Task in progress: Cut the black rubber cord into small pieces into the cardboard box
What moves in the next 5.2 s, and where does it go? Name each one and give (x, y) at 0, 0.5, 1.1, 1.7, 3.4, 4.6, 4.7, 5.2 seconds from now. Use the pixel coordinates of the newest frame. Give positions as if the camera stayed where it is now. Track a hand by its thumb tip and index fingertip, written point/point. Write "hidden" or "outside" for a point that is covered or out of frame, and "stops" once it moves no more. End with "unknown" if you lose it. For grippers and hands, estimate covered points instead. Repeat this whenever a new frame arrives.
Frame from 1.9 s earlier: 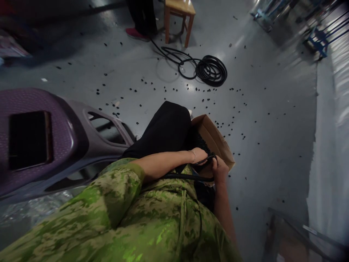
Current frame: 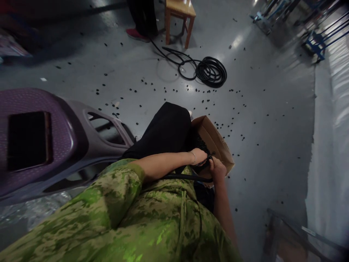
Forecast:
black-handled scissors: (204, 161) (205, 159) (204, 152) (205, 156) hidden (209, 159) (209, 159) (211, 161)
left hand: (205, 162)/(202, 159) (206, 160)/(203, 157) (215, 153)/(212, 154) (216, 164)/(212, 159) unknown
right hand: (210, 159)/(209, 156) (210, 164)/(209, 161) (204, 165)/(204, 167) (199, 164)/(200, 166) (226, 167)/(224, 163) (229, 165)/(227, 161) (229, 165)/(227, 162) (226, 165)/(223, 162)

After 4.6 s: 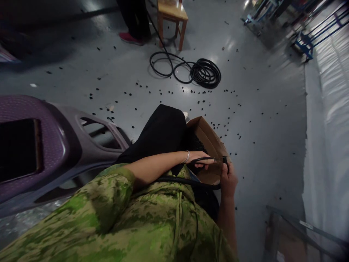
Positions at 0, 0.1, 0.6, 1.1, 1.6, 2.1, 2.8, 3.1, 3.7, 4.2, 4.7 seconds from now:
left hand: (216, 162)/(216, 165) (216, 162)/(216, 165) (215, 166)/(210, 168) (211, 170)/(211, 165) (207, 169)/(206, 166) (209, 171)/(206, 164) (207, 166)/(205, 161) (206, 169)/(208, 158) (205, 164)/(202, 162) (205, 166)/(205, 160) (205, 165)/(205, 162)

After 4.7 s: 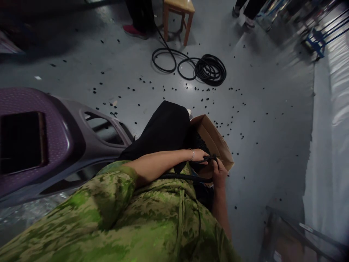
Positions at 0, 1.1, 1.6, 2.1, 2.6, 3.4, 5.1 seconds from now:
right hand: (215, 161)/(214, 157) (213, 161)/(212, 157) (214, 161)/(213, 157) (214, 161)/(212, 156) (218, 159)/(212, 161) (218, 160)/(217, 157) (216, 163)/(210, 164)

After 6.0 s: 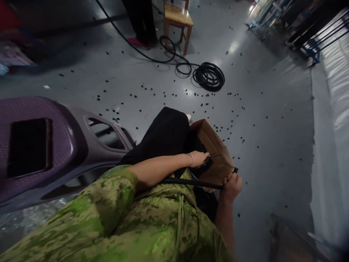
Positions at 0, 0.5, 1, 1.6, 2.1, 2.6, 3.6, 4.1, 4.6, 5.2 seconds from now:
black rubber cord: (197, 183) (211, 182) (199, 184) stops
left hand: (207, 163)/(207, 157) (206, 163)/(207, 157) (206, 165)/(209, 159) (206, 167)/(210, 161) (204, 170)/(208, 165) (205, 171)/(209, 165) (205, 170)/(209, 165) stops
right hand: (234, 173)/(232, 174) (253, 191)/(254, 189) (225, 166)/(224, 163) (219, 167)/(219, 163) (218, 169)/(218, 164) (218, 169)/(218, 165) (218, 168)/(216, 164) (218, 167)/(216, 163) (217, 167)/(214, 165) (216, 167)/(212, 168)

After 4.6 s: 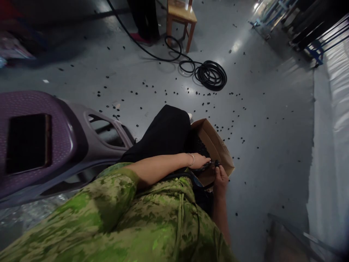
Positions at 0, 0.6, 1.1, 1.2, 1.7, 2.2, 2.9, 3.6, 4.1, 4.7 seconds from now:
left hand: (206, 168)/(209, 163) (206, 168)/(209, 163) (206, 168)/(209, 162) (206, 167)/(209, 163) (205, 167)/(209, 163) (205, 167)/(206, 163) (203, 168)/(203, 164) (202, 168)/(202, 164) (202, 166)/(202, 164) (200, 165)/(200, 165)

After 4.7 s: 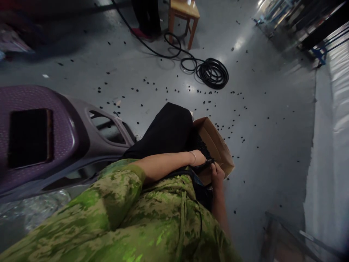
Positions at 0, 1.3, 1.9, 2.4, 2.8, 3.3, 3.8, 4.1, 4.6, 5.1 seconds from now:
right hand: (213, 164)/(211, 161) (212, 164)/(210, 161) (210, 163)/(209, 162) (212, 162)/(210, 160) (213, 161)/(210, 160) (213, 160)/(211, 166) (211, 162)/(209, 168) (211, 161)/(210, 168) stops

